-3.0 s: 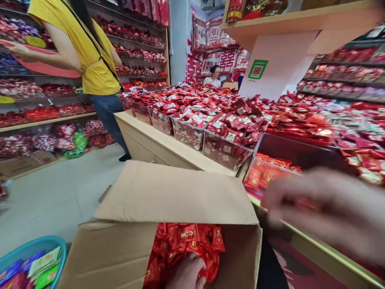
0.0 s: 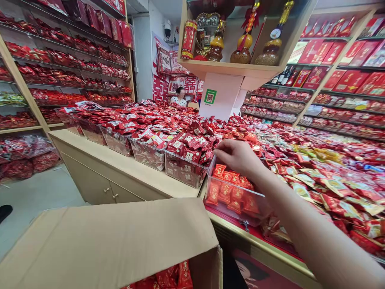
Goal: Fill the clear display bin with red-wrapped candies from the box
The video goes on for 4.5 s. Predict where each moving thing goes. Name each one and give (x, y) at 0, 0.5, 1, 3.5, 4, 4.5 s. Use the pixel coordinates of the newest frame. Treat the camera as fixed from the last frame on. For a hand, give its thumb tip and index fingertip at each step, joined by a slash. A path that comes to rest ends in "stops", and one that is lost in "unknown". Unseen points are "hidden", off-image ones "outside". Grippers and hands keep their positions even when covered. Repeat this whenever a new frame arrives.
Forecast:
handful of red-wrapped candies: hidden hidden outside (218, 172) hidden hidden

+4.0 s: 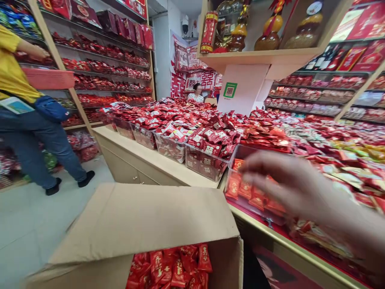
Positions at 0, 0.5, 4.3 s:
right hand: (241, 184)/(236, 181) (195, 277)/(194, 264) (214, 278)/(207, 279)

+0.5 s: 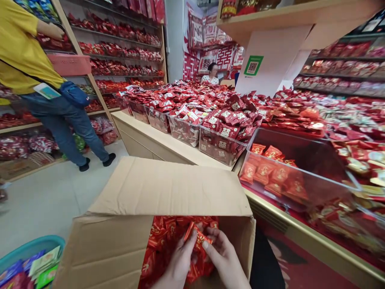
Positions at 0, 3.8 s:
left hand: (193, 229)/(199, 225) (199, 242)/(196, 230)
right hand: (205, 242)/(204, 232) (221, 245)/(215, 246)

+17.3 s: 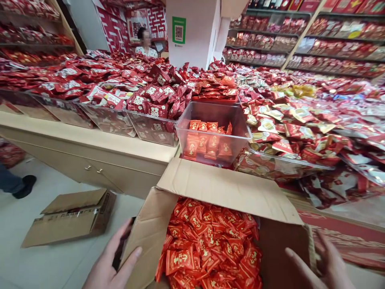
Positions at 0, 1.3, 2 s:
open cardboard box: (217, 233) (215, 242) (201, 226)
left hand: (136, 243)/(130, 219) (160, 185)/(160, 183) (206, 234)/(216, 222)

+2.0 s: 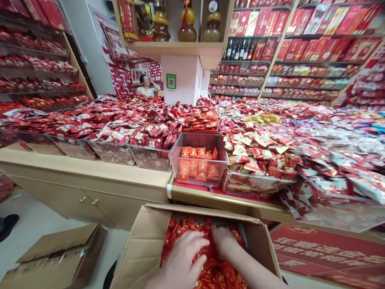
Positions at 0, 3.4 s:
handful of red-wrapped candies: (208, 246) (191, 257)
left hand: (201, 257)/(210, 243) (189, 268)/(186, 257)

